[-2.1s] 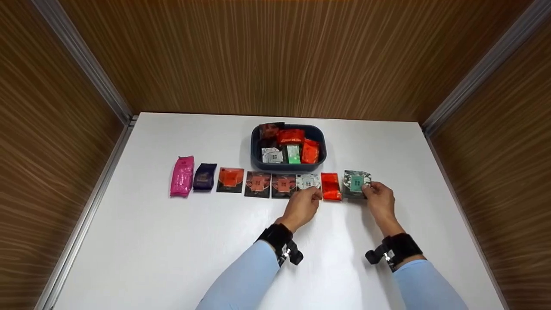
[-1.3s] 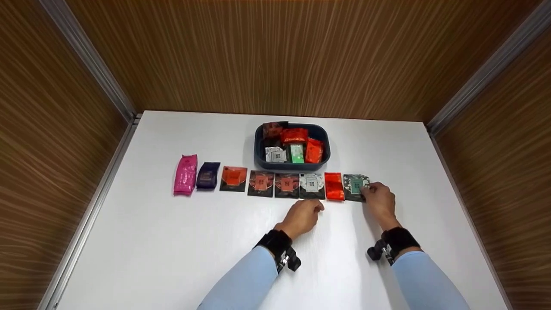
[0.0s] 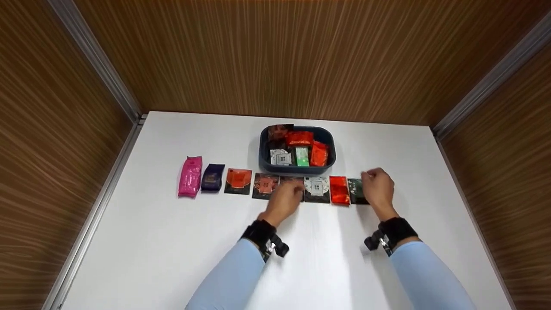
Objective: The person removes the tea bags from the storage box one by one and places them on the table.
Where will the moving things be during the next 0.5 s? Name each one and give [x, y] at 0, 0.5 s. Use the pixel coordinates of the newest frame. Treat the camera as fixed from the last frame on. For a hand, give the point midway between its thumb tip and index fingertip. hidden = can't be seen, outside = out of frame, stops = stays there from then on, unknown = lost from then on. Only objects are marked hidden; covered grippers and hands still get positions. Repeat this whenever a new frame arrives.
left hand: [308, 190] [285, 155]
right hand: [368, 171] [312, 149]

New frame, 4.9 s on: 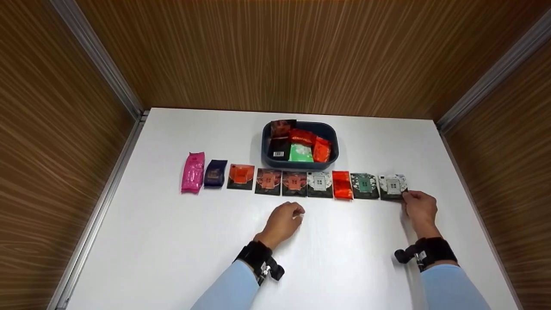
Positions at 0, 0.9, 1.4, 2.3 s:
left hand: [307, 214] [307, 214] [299, 177] [288, 147]
right hand: [408, 190] [408, 191] [353, 153] [294, 150]

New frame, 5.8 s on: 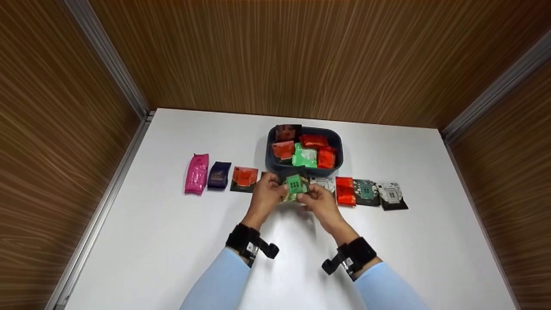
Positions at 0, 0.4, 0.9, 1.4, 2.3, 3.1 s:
lime green and black tea bag: [294, 186] [293, 210] [246, 209] [202, 211] [192, 209] [189, 208]
left hand: [290, 182] [291, 190] [245, 198] [195, 204] [184, 199] [284, 160]
right hand: [306, 190] [303, 199] [310, 196] [318, 198] [322, 196] [320, 153]

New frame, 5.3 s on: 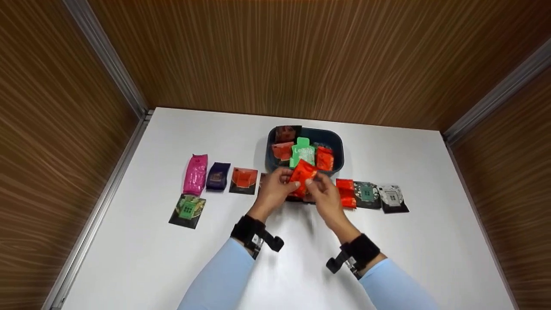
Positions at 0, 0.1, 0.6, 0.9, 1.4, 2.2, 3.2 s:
red foil tea packet: [302, 177] [301, 185] [292, 205] [274, 205] [218, 210] [217, 205] [212, 209]
left hand: [301, 176] [300, 183] [291, 203] [273, 203] [218, 207] [221, 204] [283, 164]
right hand: [314, 174] [310, 182] [300, 199] [296, 202] [306, 207] [310, 206] [334, 155]

